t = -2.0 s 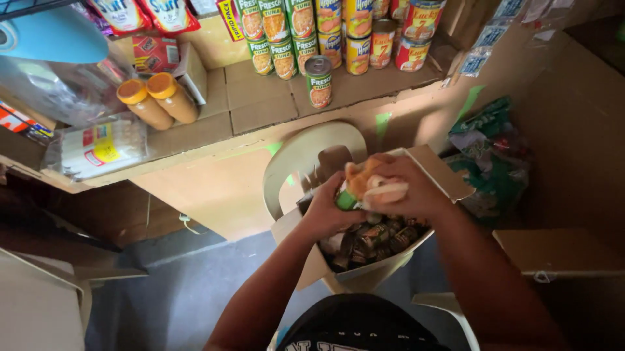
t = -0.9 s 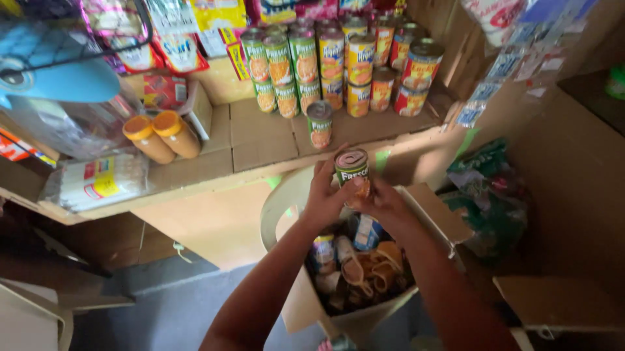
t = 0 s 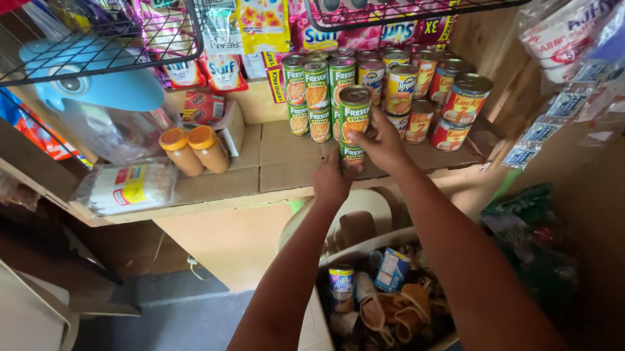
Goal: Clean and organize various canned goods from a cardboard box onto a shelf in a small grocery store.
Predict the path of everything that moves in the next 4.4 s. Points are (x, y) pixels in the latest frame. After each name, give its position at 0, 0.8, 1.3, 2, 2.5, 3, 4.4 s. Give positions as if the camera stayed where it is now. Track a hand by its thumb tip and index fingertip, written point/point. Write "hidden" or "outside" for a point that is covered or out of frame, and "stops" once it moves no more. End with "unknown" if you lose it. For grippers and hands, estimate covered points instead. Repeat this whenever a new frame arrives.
orange cloth: (398, 310) (398, 310) (398, 310) (398, 310) (422, 309) (444, 295) (465, 292)
green Fresca tuna can: (353, 158) (306, 132) (306, 128) hidden hidden hidden (297, 144)
green Fresca tuna can: (354, 113) (302, 101) (294, 108) stops
left hand: (361, 167)/(340, 147) (315, 147)/(302, 138) (308, 140)/(293, 118) (396, 284)/(398, 266) (411, 312)/(407, 306) (408, 325)/(407, 308) (453, 332)/(442, 302)
right hand: (350, 132)/(359, 102) (314, 143)/(322, 123) (318, 157)/(323, 137) (406, 268)/(404, 262) (422, 309)/(421, 299) (439, 303)/(444, 289) (454, 298)/(449, 287)

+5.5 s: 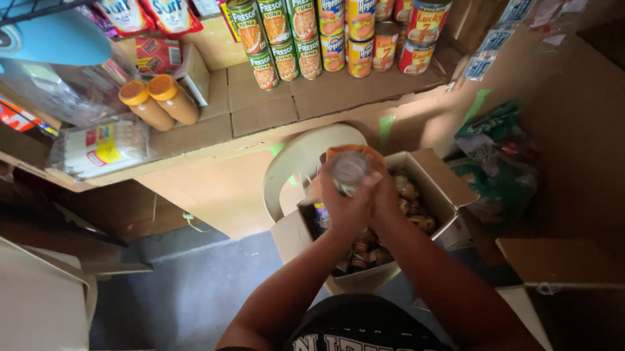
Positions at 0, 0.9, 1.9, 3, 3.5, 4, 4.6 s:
orange cloth: (357, 156) (365, 241) (365, 241) (409, 207) (417, 209) (397, 225) (393, 227)
green Fresca tuna can: (349, 173) (297, 122) (303, 95) stops
left hand: (355, 176)/(338, 161) (311, 123)/(297, 113) (301, 86)/(289, 74) (394, 213)/(402, 204) (353, 245)/(352, 233) (356, 260)/(353, 253) (332, 226)/(308, 210)
right hand: (361, 162)/(348, 161) (312, 153)/(317, 122) (318, 96)/(325, 76) (408, 208)/(397, 205) (413, 221)/(419, 205) (401, 237)/(394, 224) (399, 240)/(392, 229)

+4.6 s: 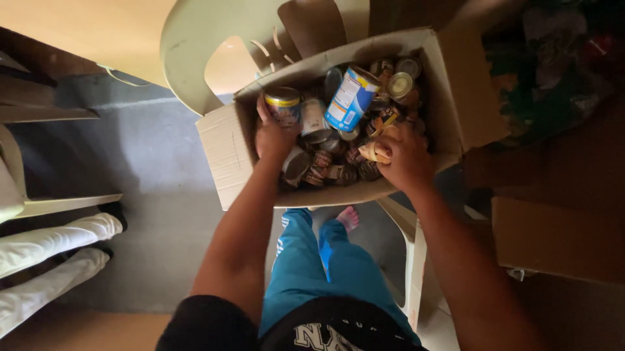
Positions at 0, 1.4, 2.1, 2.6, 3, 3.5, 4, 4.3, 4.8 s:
orange cloth: (376, 150) (382, 148) (396, 139) (410, 134) (389, 177) (378, 246) (314, 274) (214, 267) (333, 127)
green Fresca tuna can: (402, 89) (402, 89) (410, 85) (394, 103) (374, 180) (338, 239) (239, 259) (153, 217) (215, 299)
Angel milk can with yellow rim: (283, 109) (339, 173) stops
blue can with white label panel: (352, 98) (358, 103) (314, 156) stops
left hand: (294, 121)/(260, 92) (363, 127)/(334, 86) (397, 128)/(407, 90) (388, 114)/(375, 95) (373, 197)/(363, 155) (355, 237)/(349, 184) (282, 251)/(264, 193) (182, 198)/(214, 161) (282, 286)/(215, 219)
right hand: (382, 161)/(377, 145) (384, 159)/(382, 138) (386, 158)/(389, 134) (397, 142)/(410, 121) (379, 183)/(387, 165) (369, 229)/(369, 206) (321, 261)/(288, 250) (196, 275)/(231, 198) (309, 133)/(299, 98)

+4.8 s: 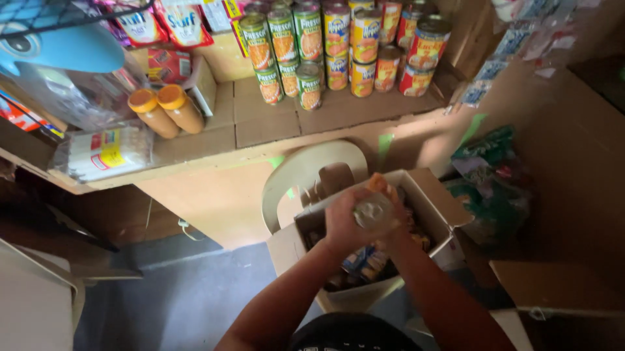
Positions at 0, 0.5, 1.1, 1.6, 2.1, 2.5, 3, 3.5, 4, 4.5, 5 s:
orange cloth: (383, 191) (361, 211) (361, 211) (361, 211) (361, 211) (361, 211) (361, 211) (353, 220) (396, 235) (403, 242) (393, 225)
green Fresca tuna can: (311, 87) (311, 87) (315, 80) (317, 78) (318, 76) (315, 98) stops
green Fresca tuna can: (372, 213) (320, 114) (318, 31) (307, 28) (310, 31) (309, 53) stops
left hand: (390, 220)/(366, 190) (330, 120)/(317, 108) (315, 90)/(296, 74) (323, 92)/(300, 72) (317, 87)/(304, 72) (322, 95)/(301, 72) (367, 205)/(361, 187) (360, 237)/(355, 236) (391, 245)/(387, 244) (386, 216)/(369, 209) (375, 251)/(388, 257)
right hand: (375, 191)/(364, 183) (324, 155)/(334, 123) (315, 56)/(328, 25) (306, 55)/(322, 16) (311, 73)/(329, 46) (327, 99)/(336, 75) (373, 194)/(372, 190) (371, 250)/(377, 238) (397, 240)/(396, 226) (396, 258)/(397, 243) (383, 251)/(380, 241)

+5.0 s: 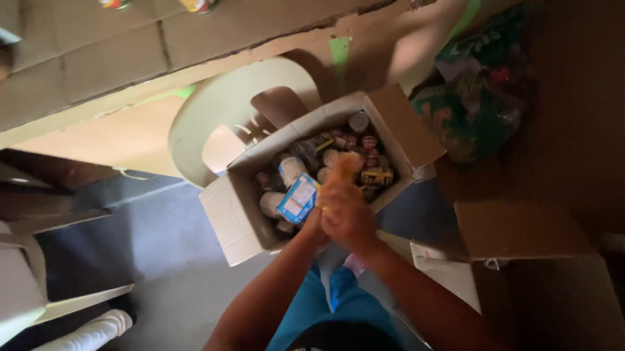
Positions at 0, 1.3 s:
orange cloth: (342, 174) (278, 240)
left hand: (328, 197)/(345, 200) (290, 229)/(230, 196)
right hand: (331, 205)/(328, 192) (290, 188)/(276, 184)

